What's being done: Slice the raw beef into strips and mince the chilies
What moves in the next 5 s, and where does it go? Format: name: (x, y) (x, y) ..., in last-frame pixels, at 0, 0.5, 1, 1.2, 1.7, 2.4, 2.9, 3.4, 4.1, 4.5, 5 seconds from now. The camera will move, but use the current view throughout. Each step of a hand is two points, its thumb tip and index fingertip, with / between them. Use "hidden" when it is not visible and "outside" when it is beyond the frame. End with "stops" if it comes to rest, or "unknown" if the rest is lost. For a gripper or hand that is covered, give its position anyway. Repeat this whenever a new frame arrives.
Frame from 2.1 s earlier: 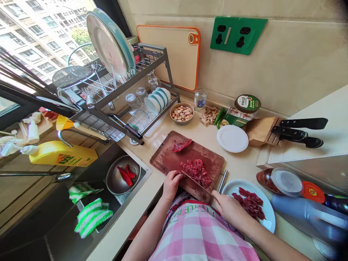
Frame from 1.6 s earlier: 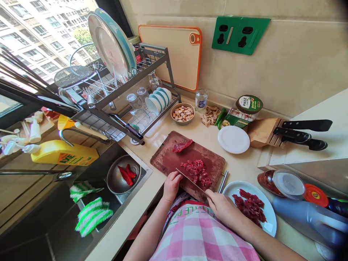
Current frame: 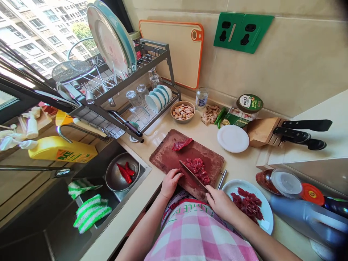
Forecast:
steel cleaver: (195, 177) (193, 180) (188, 176) (187, 176) (195, 180) (191, 177) (190, 175) (188, 176) (192, 178) stops
right hand: (208, 194)/(205, 194) (208, 197)/(204, 197) (205, 191)/(202, 191) (200, 190)/(197, 190) (210, 196)/(206, 196) (202, 192)/(200, 193) (205, 192)/(202, 193) (197, 189)/(195, 190) (206, 193)/(202, 193) (201, 191)/(198, 191) (203, 190)/(199, 191)

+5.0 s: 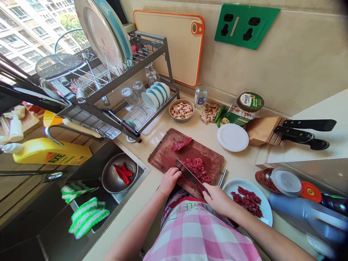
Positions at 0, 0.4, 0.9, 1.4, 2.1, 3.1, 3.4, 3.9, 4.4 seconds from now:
steel cleaver: (191, 178) (189, 176) (186, 174) (180, 168) (188, 179) (200, 190) (198, 193) (214, 195) (198, 170)
pile of sliced beef: (198, 169) (198, 169) (198, 169) (198, 169) (198, 169) (200, 169) (199, 171) (199, 171) (193, 164)
left hand: (179, 175)/(183, 175) (178, 174)/(182, 175) (178, 174)/(181, 176) (179, 174)/(182, 175) (176, 169)/(177, 168) (192, 176)/(196, 178) (192, 162)/(195, 161) (192, 168)/(192, 156) (198, 171)/(197, 155)
right hand: (204, 191)/(199, 192) (201, 189)/(198, 191) (199, 188)/(193, 186) (191, 182)/(188, 180) (196, 195)/(194, 196) (218, 210)/(211, 199) (216, 226)/(213, 214) (212, 213)/(210, 216) (193, 185)/(192, 188)

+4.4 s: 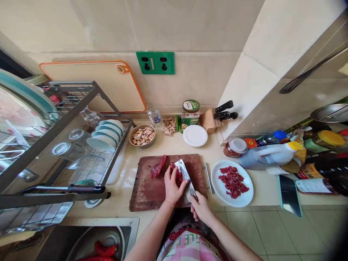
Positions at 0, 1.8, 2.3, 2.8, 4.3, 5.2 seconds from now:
steel cleaver: (185, 179) hidden hidden (213, 172) (206, 170) (198, 176)
pile of sliced beef: (178, 176) (236, 183) (225, 173) stops
chunk of raw beef: (158, 167) (158, 167) (159, 165) (164, 178) (177, 182) (178, 187)
left hand: (185, 179)/(177, 167) (231, 188)/(233, 186) (160, 173)/(157, 165) (163, 185)/(167, 177) (164, 178)/(168, 178) (180, 197)/(175, 191)

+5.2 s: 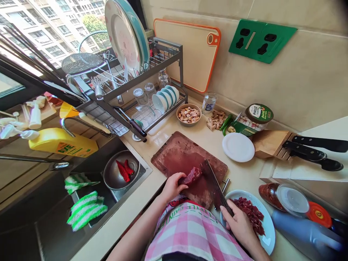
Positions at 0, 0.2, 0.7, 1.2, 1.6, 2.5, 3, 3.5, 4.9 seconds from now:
steel cleaver: (214, 186) (213, 186) (209, 182) (203, 183) (202, 182) (192, 167) (201, 183) (200, 180) (198, 181)
chunk of raw beef: (191, 177) (189, 174) (188, 173) (185, 174) (184, 173) (183, 173) stops
left hand: (187, 186)/(186, 178) (182, 178)/(183, 171) (196, 180)/(197, 175) (193, 175)/(196, 173) stops
right hand: (221, 207)/(220, 209) (221, 208)/(219, 207) (222, 208)/(217, 195) (223, 210)/(213, 194) (222, 206)/(213, 193) (208, 187)/(202, 179) (221, 208)/(211, 195) (219, 204)/(211, 192) (217, 208)/(210, 195)

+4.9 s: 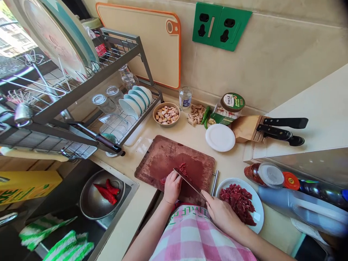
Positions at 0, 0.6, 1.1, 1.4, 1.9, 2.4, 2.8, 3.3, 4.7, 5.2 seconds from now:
steel cleaver: (189, 183) (191, 183) (186, 174) (188, 182) (191, 185) (186, 176) (173, 167) (180, 175) (174, 167) (179, 178)
right hand: (212, 205)/(203, 193) (212, 203)/(204, 192) (200, 190)/(195, 182) (206, 201)/(198, 191) (212, 207)/(203, 195) (202, 194)/(196, 185) (188, 182)/(184, 177) (198, 194)/(192, 186) (188, 183)/(183, 177) (201, 197)/(194, 188)

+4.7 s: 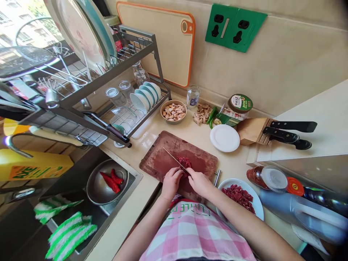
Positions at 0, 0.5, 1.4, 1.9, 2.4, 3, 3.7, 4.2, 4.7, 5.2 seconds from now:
steel cleaver: (177, 161) (181, 172) (185, 169) (181, 172) (194, 179) (189, 177) (190, 180) (188, 174) (171, 165) (183, 179)
right hand: (190, 177)/(185, 171) (201, 192)/(195, 183) (197, 182)/(192, 178) (197, 188)/(192, 182) (213, 199)/(205, 191) (210, 199)/(203, 190) (212, 201)/(204, 192) (201, 189)/(195, 183) (188, 180)/(184, 176) (200, 195)/(194, 188)

